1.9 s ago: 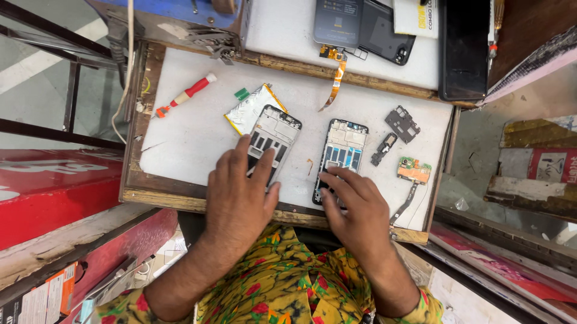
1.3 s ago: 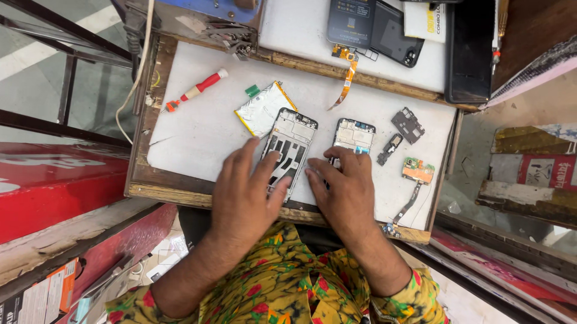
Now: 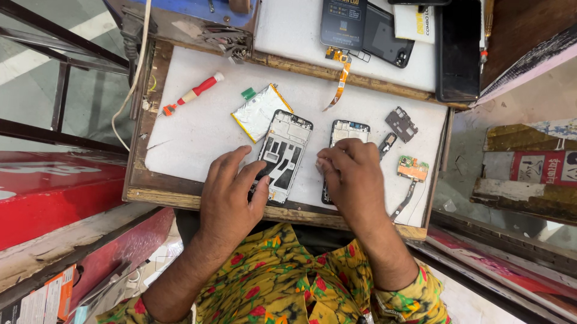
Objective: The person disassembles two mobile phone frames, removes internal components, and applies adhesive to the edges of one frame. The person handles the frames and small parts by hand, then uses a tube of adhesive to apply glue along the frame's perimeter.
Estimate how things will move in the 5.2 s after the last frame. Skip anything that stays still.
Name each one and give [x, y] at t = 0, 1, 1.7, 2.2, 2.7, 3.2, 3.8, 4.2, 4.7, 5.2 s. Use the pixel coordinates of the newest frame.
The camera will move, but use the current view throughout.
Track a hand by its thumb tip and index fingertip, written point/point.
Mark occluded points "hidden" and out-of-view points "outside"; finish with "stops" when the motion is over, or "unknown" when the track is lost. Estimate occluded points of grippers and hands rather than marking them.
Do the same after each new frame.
silver phone frame with black pads: [282, 157] [282, 157] [288, 158] [287, 159] [291, 156] [291, 155] [291, 155] [291, 155] [290, 153] [308, 163]
silver battery with yellow edges: [261, 112] [261, 112] [266, 106] [238, 101] stops
thin metal blade: hidden hidden hidden hidden hidden hidden [222, 61] [213, 97] [230, 153] [249, 211]
left hand: [266, 182]/[261, 163] [270, 186]/[264, 166] [265, 138]/[259, 107] [274, 169]/[266, 150] [276, 141]/[274, 129] [271, 142]/[271, 129] [230, 67]/[214, 53] [222, 89]/[219, 73] [292, 212]/[296, 204] [272, 199]/[277, 186]
right hand: [322, 164]/[322, 156] [381, 148]/[385, 141] [300, 224]/[296, 213] [296, 208]/[298, 196] [288, 208]/[287, 191] [285, 204]/[283, 189] [288, 203]/[289, 188] [316, 157]/[318, 136] [305, 137]/[302, 109] [316, 157]/[323, 132]

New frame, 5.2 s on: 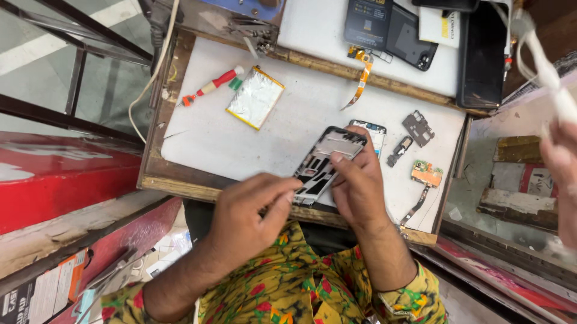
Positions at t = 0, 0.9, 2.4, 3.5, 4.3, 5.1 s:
silver phone frame with black pads: [326, 166] [329, 170] [328, 159] [329, 159] [327, 155] [329, 152]
left hand: [290, 198]/[296, 186] [296, 164]/[301, 148] [294, 171]/[295, 157] [296, 169]/[297, 157] [294, 168]/[299, 155] [275, 145]/[284, 134]
right hand: [335, 160]/[342, 135] [334, 159]/[352, 144] [310, 161]/[342, 144] [312, 160]/[347, 141] [317, 161]/[342, 136] [322, 150]/[345, 126]

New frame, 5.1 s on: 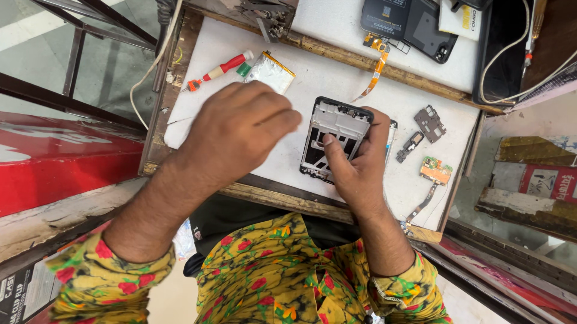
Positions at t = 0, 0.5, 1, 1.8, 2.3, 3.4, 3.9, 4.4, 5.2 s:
silver phone frame with black pads: [335, 141] [346, 148] [337, 147] [306, 141] [306, 141] [306, 141] [306, 141] [306, 141] [314, 146]
left hand: [281, 131]/[291, 120] [263, 130]/[270, 111] [316, 153]/[305, 131] [277, 116]/[269, 115] [285, 122]/[290, 113] [293, 127]/[279, 125] [288, 125]/[281, 128] [288, 125]/[280, 128] [286, 156]/[277, 153]
right hand: [328, 138]/[353, 114] [344, 142]/[361, 101] [331, 144]/[357, 109] [315, 222]/[304, 209] [292, 223]/[282, 205] [290, 221]/[283, 203] [290, 220]/[284, 203] [290, 219]/[285, 202] [333, 185]/[365, 148]

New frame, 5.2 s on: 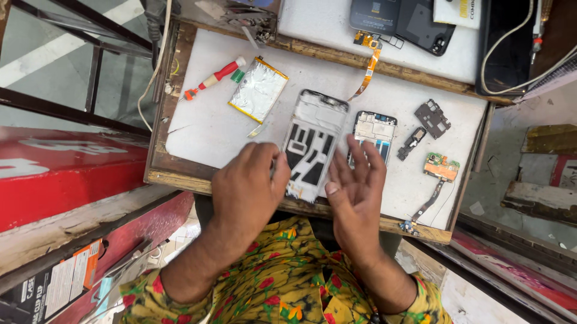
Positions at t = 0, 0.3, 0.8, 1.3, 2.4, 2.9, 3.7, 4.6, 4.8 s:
silver phone frame with black pads: [314, 146] [335, 165] [325, 178] [330, 184] [337, 169] [335, 163] [335, 165] stops
thin metal blade: [256, 131] [262, 140] [261, 132] [279, 142] hidden hidden hidden hidden hidden
left hand: [284, 156]/[276, 153] [271, 149]/[262, 137] [258, 144]/[253, 131] [274, 149]/[274, 134] [299, 189]/[300, 175] [302, 179]/[300, 164] [300, 185]/[300, 167] [301, 185]/[301, 170] [302, 187]/[303, 172]
right hand: [332, 183]/[364, 146] [338, 164]/[341, 129] [332, 170]/[326, 140] [335, 176]/[326, 140] [324, 171]/[337, 147] [321, 166]/[339, 137] [324, 168]/[337, 141] [326, 174]/[334, 151] [325, 172]/[337, 150]

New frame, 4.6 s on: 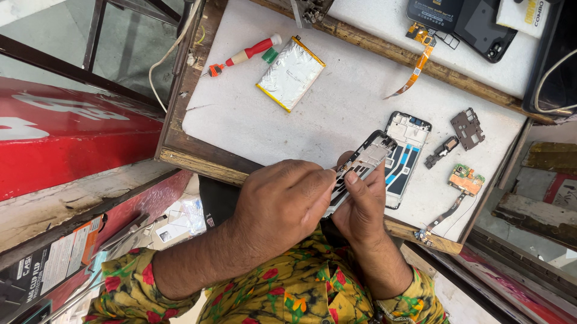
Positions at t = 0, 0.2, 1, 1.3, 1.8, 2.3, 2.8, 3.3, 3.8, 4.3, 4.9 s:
silver phone frame with black pads: [358, 169] [359, 169] [359, 169] [351, 167] [342, 167] [442, 209] [409, 206] [360, 179] [307, 122] stops
thin metal blade: hidden hidden [316, 181] hidden hidden hidden hidden [311, 203] [264, 148] [267, 153] hidden
tiny copper flex strip: [343, 168] [345, 167] [342, 167] [337, 154] [319, 130] [336, 116] [338, 121] stops
left hand: [328, 188]/[331, 173] [329, 191]/[332, 174] [332, 182]/[330, 168] [325, 171]/[332, 150] [317, 136]/[317, 126] [321, 135]/[322, 124] [316, 152]/[324, 123] [330, 211]/[325, 202] [280, 150]/[275, 143] [282, 149]/[277, 139] [296, 165]/[299, 156]
right hand: [349, 175]/[358, 150] [349, 174]/[361, 149] [346, 172]/[363, 145] [342, 165]/[361, 135] [341, 169]/[360, 139] [436, 207]/[461, 180] [403, 205]/[424, 174] [364, 185]/[366, 151] [398, 199]/[398, 176] [389, 209]/[397, 191] [377, 202]/[397, 181]

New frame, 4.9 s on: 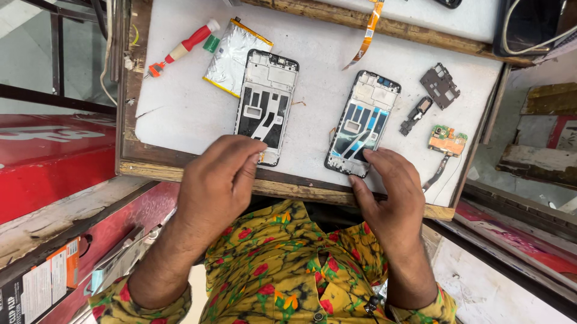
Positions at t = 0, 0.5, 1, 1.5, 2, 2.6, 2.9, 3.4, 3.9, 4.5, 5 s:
thin metal blade: hidden hidden [218, 117] [224, 118] [230, 111] [227, 112] [228, 110] [230, 111] [233, 111] [233, 111] hidden
left hand: [257, 154]/[257, 144] [242, 146]/[237, 137] [220, 120]/[216, 106] [228, 121]/[220, 106] [227, 115]/[223, 104] [225, 116]/[221, 107] [221, 115]/[217, 103] [219, 114]/[217, 108] [229, 122]/[229, 114] [259, 146]/[257, 134] [254, 143]/[248, 123]
right hand: [354, 179]/[369, 153] [363, 181]/[372, 159] [366, 179]/[374, 156] [364, 186]/[365, 166] [479, 162]/[495, 146] [439, 132]/[425, 109] [479, 143]/[478, 132] [451, 160]/[465, 136] [472, 149]/[487, 133] [470, 137]/[476, 129] [391, 172]/[399, 165]

